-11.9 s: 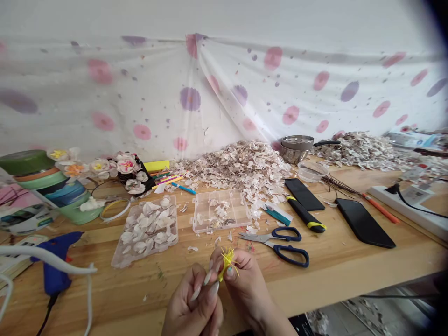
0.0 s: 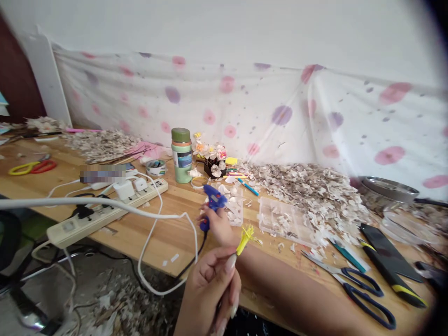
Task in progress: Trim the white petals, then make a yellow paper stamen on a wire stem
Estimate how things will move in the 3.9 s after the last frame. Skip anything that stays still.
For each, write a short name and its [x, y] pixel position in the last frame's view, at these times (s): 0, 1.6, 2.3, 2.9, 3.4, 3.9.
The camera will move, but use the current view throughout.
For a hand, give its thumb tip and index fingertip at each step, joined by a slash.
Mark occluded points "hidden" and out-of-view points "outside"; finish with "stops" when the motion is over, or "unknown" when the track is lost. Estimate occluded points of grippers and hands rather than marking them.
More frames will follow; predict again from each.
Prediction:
yellow paper stamen on wire stem: [243, 244] [268, 241] stops
blue hot glue gun: [213, 201] [305, 272] [305, 272] [305, 272] [304, 272] [308, 272]
left hand: [234, 259]/[240, 255] [270, 249]/[263, 249] stops
right hand: [205, 204]/[203, 207] [286, 276]/[284, 275] [285, 276]/[281, 271] [287, 275]/[283, 274] [287, 274]/[284, 271] [292, 274]/[288, 273]

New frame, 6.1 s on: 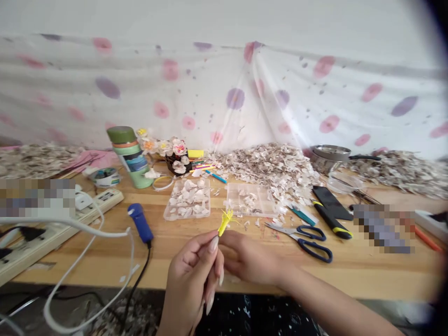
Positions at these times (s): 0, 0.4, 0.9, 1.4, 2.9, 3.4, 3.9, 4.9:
yellow paper stamen on wire stem: [224, 225] [299, 276] [326, 320] outside outside [295, 330] [291, 315] [293, 319]
left hand: [223, 240]/[221, 238] [290, 272]/[287, 277] [306, 303]/[310, 313] [316, 327]/outside [296, 311]/[304, 327] [283, 308]/[283, 318] [279, 297]/[279, 303] [283, 300]/[286, 306]
right hand: [233, 256]/[221, 248] [307, 238]/[301, 246] unknown

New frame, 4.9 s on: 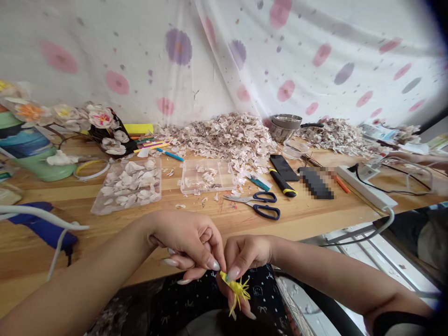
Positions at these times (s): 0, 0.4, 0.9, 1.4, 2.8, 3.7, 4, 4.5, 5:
yellow paper stamen on wire stem: [232, 284] [228, 280] [230, 278] [219, 214] [199, 213] [210, 201] [213, 211] [219, 205] [223, 202]
left hand: [220, 272]/[223, 276] [218, 269]/[220, 277] [223, 269]/[223, 275] [213, 217]/[215, 219] [206, 216]/[204, 221] [202, 209]/[205, 204] [202, 220]/[207, 212] [224, 212]/[217, 211] [224, 212]/[224, 212]
right hand: [235, 279]/[232, 298] [235, 276]/[230, 298] [234, 279]/[229, 289] [257, 215]/[242, 197] [332, 201]/[315, 216] [246, 212]/[238, 202] [261, 199]/[255, 198] [219, 216]/[221, 200] [224, 210]/[221, 200]

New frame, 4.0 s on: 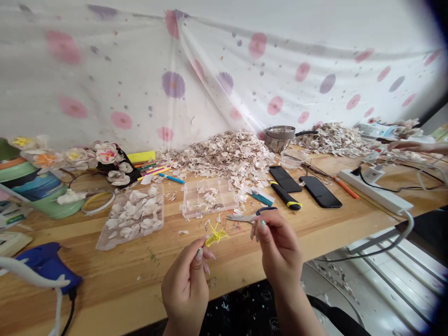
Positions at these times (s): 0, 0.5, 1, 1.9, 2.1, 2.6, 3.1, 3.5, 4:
yellow paper stamen on wire stem: [212, 239] [217, 232] [222, 228] [201, 222] [198, 223] [186, 217] [188, 225] [194, 234] [197, 248]
left hand: [201, 250]/[206, 241] [222, 242]/[217, 237] [223, 240]/[225, 238] [212, 235]/[211, 231] [209, 234]/[208, 234] [194, 229]/[193, 224] [203, 235]/[200, 232] [202, 238]/[206, 241] [196, 248]/[200, 246]
right hand: [258, 223]/[251, 223] [218, 244]/[219, 227] [224, 236]/[219, 228] [273, 215]/[271, 219] [293, 237]/[303, 251] [300, 227]/[290, 234] [218, 260]/[220, 277] [224, 261]/[221, 276] [233, 271]/[230, 292]

